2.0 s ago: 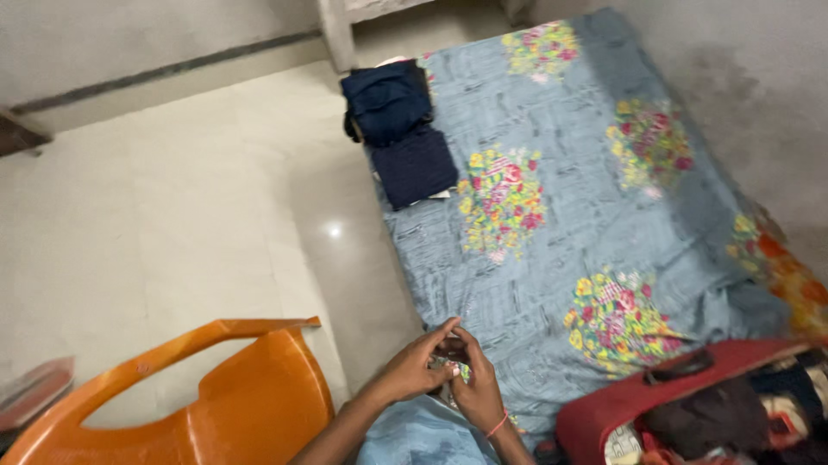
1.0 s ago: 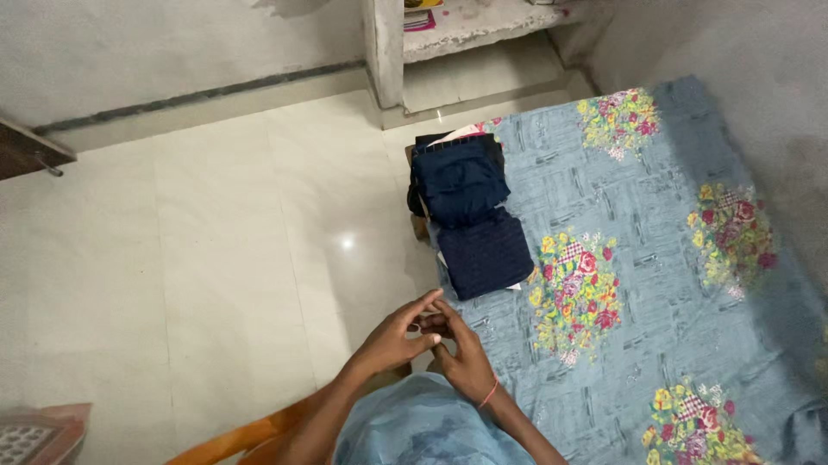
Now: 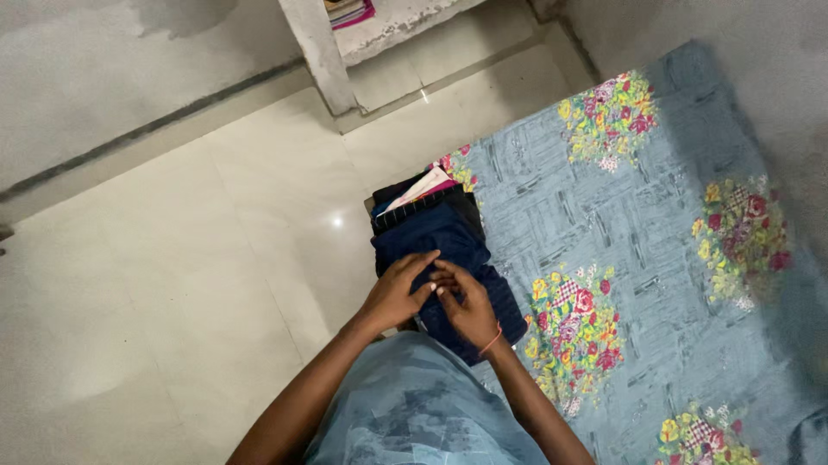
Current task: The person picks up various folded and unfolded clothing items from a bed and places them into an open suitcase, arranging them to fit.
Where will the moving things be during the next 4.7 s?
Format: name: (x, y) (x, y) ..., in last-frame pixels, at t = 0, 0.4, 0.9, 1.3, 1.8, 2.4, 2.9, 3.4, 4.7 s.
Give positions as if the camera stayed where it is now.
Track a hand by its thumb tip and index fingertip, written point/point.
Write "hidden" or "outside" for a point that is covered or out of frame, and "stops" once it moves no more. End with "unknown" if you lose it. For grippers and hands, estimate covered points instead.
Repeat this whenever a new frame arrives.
folded plain navy blue garment: (430, 242) (427, 241) (428, 248) (425, 249) (420, 239) (472, 260) (462, 331) (361, 457) outside
left hand: (432, 289)/(437, 252) (399, 241)/(397, 209) (396, 251)/(400, 207) (398, 240)/(406, 203) (401, 225)/(400, 199) (413, 226)/(434, 218) (437, 299)/(466, 292) (357, 446)/(393, 438) outside
right hand: (439, 289)/(437, 261) (455, 241)/(465, 212) (447, 255)/(471, 224) (439, 254)/(458, 246) (436, 247)/(446, 236) (511, 283)/(521, 250) (481, 403)/(520, 380) outside outside

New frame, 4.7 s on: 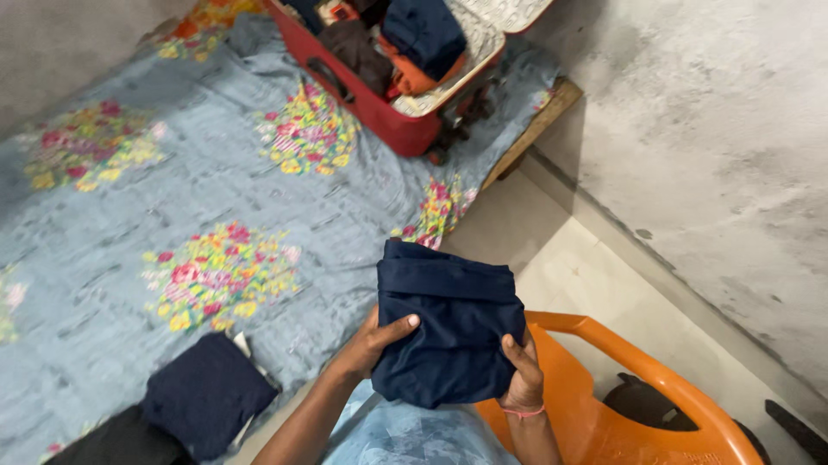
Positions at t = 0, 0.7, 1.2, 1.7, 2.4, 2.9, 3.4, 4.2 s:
folded plain navy blue garment: (446, 325) (530, 183) (598, 113) (563, 73) (510, 37) (505, 37) (443, 48) (401, 116)
left hand: (414, 321)/(419, 292) (506, 179)/(498, 169) (568, 129)/(547, 127) (536, 87)/(519, 95) (496, 59)/(476, 68) (504, 66)/(485, 80) (441, 75)/(426, 89) (417, 125)/(411, 154)
right hand: (505, 336)/(493, 299) (575, 195)/(562, 176) (639, 99)/(616, 87) (593, 62)/(578, 53) (526, 27)/(506, 24) (510, 15)/(487, 16) (454, 29)/(436, 29) (409, 101)/(387, 96)

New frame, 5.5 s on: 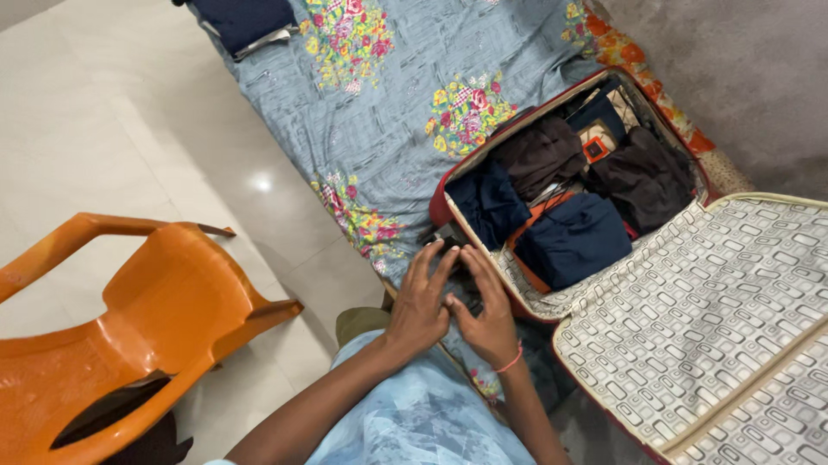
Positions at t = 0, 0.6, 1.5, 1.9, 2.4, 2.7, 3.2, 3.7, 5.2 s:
folded dark indigo patterned garment: (246, 19) (246, 19) (246, 19) (246, 19) (246, 19) (246, 19) (246, 19) (246, 19) outside
left hand: (447, 299)/(454, 247) (388, 321)/(392, 267) (255, 241)/(245, 184) (247, 205)/(239, 148) (268, 129)/(259, 72) (277, 101)/(264, 44) (232, 50)/outside outside (251, 1)/outside
right hand: (450, 298)/(465, 253) (393, 320)/(399, 271) (246, 243)/(248, 186) (241, 204)/(239, 146) (261, 120)/(263, 67) (273, 90)/(270, 37) (222, 35)/outside outside outside

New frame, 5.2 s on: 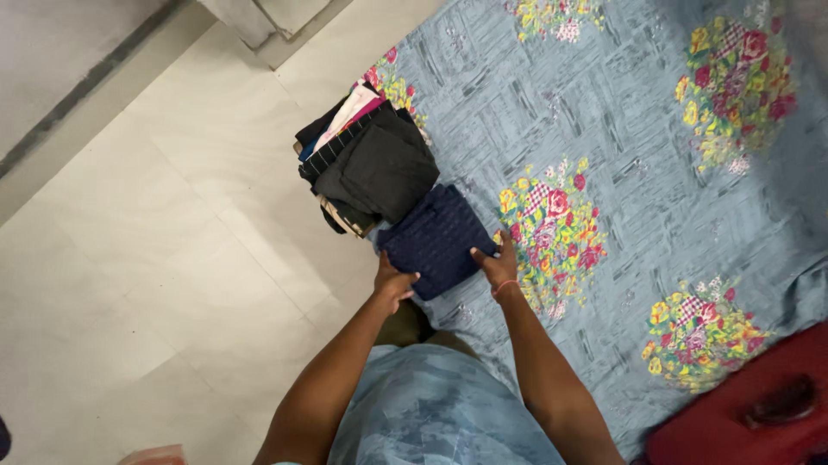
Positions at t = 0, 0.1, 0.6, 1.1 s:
folded dark indigo patterned garment: (437, 242) (437, 239) (415, 239) (389, 255)
left hand: (418, 275)/(384, 248) (419, 276)/(383, 248) (407, 265)/(380, 247) (369, 268)/(375, 245)
right hand: (473, 248)/(498, 229) (471, 248)/(487, 232) (425, 272)/(434, 256) (422, 307)/(427, 285)

